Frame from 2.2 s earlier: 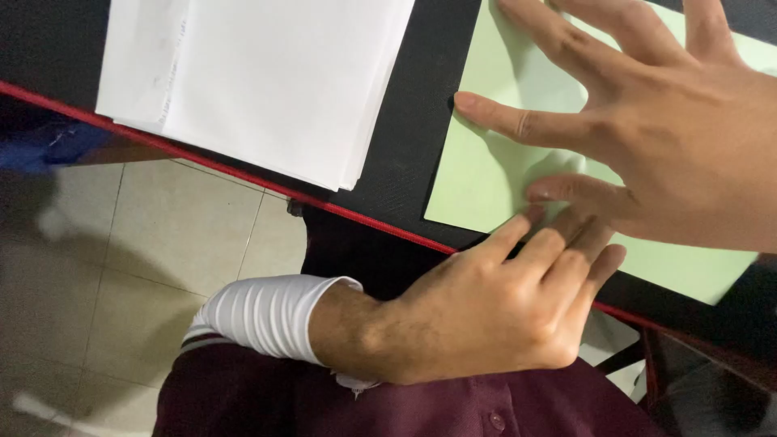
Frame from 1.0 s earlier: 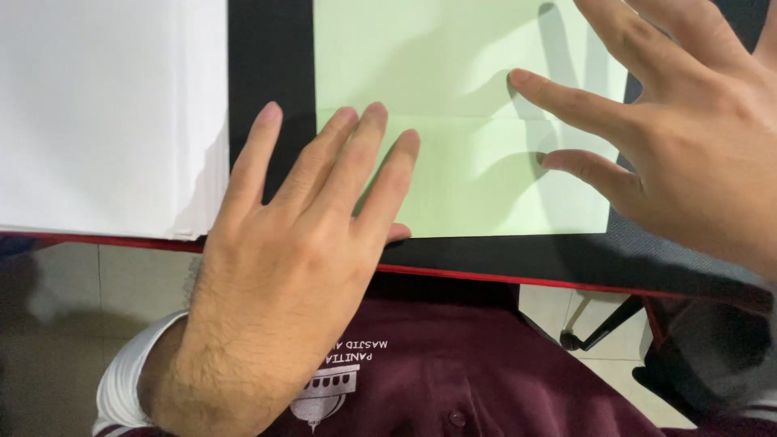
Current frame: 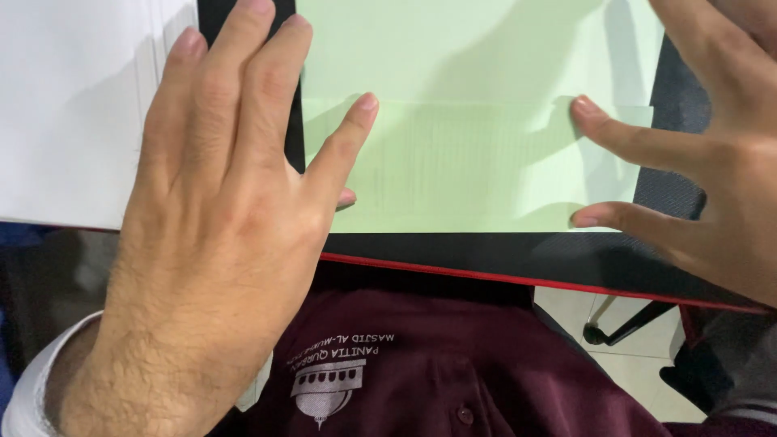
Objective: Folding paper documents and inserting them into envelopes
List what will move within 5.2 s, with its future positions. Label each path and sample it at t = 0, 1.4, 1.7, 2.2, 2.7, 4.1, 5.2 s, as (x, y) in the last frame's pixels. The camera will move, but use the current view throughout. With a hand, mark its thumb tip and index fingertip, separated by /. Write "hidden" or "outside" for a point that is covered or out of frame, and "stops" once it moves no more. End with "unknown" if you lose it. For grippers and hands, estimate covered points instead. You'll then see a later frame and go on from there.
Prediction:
light green paper sheet: (474, 103) (492, 92) (641, 82) (500, 151) (503, 101) (495, 97) (480, 113)
left hand: (344, 177)/(365, 91) (405, 34)/outside (432, 47)/(414, 25) (501, 277)/(517, 267) (549, 218)/(574, 100) (577, 196)/(539, 81) (524, 195)/(513, 85)
right hand: (576, 218)/(573, 107) (635, 36)/outside outside (672, 204)/(688, 169) (636, 160)/(686, 79) (607, 152)/(619, 93) (559, 188)/(580, 88)

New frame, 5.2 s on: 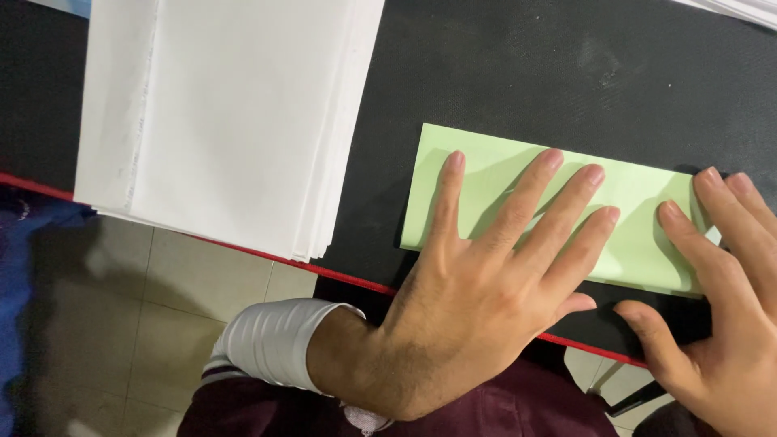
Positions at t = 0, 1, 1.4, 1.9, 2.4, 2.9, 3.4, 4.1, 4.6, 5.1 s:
light green paper sheet: (561, 209) (579, 213) (577, 212) (573, 213) (581, 214) (598, 229) (613, 240) (609, 248) (598, 246) (601, 235)
left hand: (590, 302)/(613, 207) (575, 276)/(577, 173) (571, 275)/(567, 181) (561, 269)/(568, 185) (550, 256)/(556, 182) (416, 199)/(484, 199) (524, 207)/(470, 203) (555, 223)/(458, 212) (549, 212)/(439, 215) (530, 228)/(508, 183)
right hand: (627, 305)/(672, 213) (635, 289)/(682, 220) (633, 286)/(674, 218) (635, 286)/(681, 218) (642, 278)/(687, 218) (664, 301)/(720, 250) (560, 251)/(762, 349) (521, 263)/(754, 347) (510, 273)/(725, 292) (565, 277)/(774, 297)

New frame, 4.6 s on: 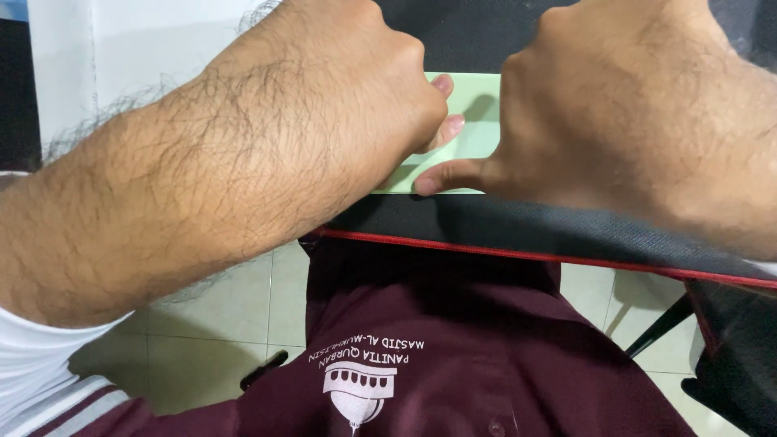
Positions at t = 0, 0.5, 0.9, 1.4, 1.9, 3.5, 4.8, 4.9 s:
light green paper sheet: (486, 134) (495, 132) (516, 136) (515, 137) (515, 139) (463, 144) (514, 147) (508, 149)
left hand: (440, 117)/(349, 141) (429, 135)/(408, 109) (446, 122)/(350, 151) (349, 129)/(424, 102) (436, 129)/(374, 134) (375, 160)/(365, 87) (367, 161)/(385, 86) (363, 190)/(365, 90)
right hand: (425, 182)/(601, 148) (484, 185)/(648, 146) (604, 179)/(701, 141) (643, 170)/(672, 149) (650, 175)/(663, 152) (441, 198)/(421, 76) (638, 218)/(657, 97) (636, 216)/(655, 98)

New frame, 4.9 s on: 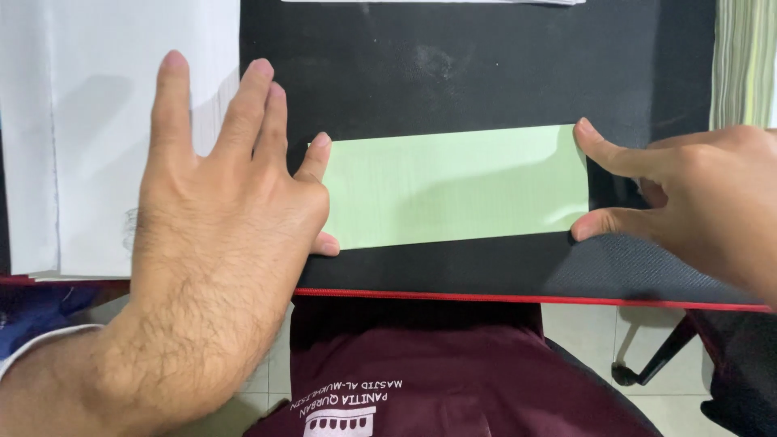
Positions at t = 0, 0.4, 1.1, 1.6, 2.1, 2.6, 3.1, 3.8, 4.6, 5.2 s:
light green paper sheet: (452, 187) (447, 179) (449, 195) (446, 194) (526, 172) (567, 141) (573, 148) (534, 138) (528, 132) (521, 129)
white envelope: hidden outside outside outside (425, 38) (414, 216) (482, 222) (497, 211) (508, 211) (498, 225)
left hand: (320, 235)/(315, 148) (319, 253)/(267, 188) outside outside unknown
right hand: (580, 239)/(584, 130) (579, 230)/(590, 122) (513, 222)/(508, 112) (509, 214)/(504, 136) (586, 165)/(542, 126) (636, 108)/(576, 113) (601, 150)/(557, 150) (568, 171)/(543, 199) (571, 158)/(554, 202) (573, 160)/(561, 211)

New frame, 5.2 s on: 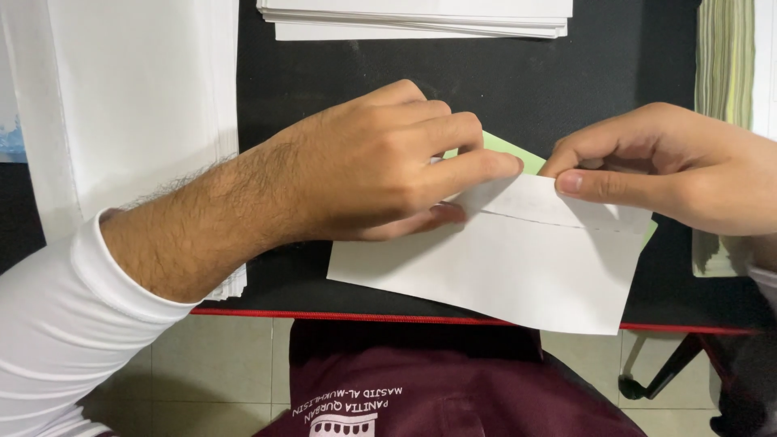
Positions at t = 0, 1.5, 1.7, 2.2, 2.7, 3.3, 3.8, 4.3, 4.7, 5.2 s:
light green paper sheet: (510, 151) (464, 121) (553, 158) (649, 97) (528, 185) (491, 182) (497, 238) (402, 144) (369, 126) hidden
white envelope: (488, 243) (474, 238) (459, 249) (422, 264) (428, 268) (426, 252) (425, 250) (430, 248) (429, 218) (415, 239)
left hand: (460, 217)/(501, 167) (472, 259)/(488, 236) (435, 273)/(491, 267) (431, 260)/(446, 263) (430, 255)/(468, 248) (476, 238)/(457, 238) (479, 241)/(485, 230) (490, 241)/(483, 239) (469, 209)/(482, 214) (442, 206)/(490, 158)
right hand: (559, 181)/(549, 229) (539, 175)/(586, 220) (566, 156)/(561, 169) (687, 94)/(673, 58) (557, 178)/(525, 161) (507, 208)/(493, 180) (496, 227)/(480, 169) (488, 250)/(446, 180) (543, 228)/(513, 104) (504, 263)/(491, 160)

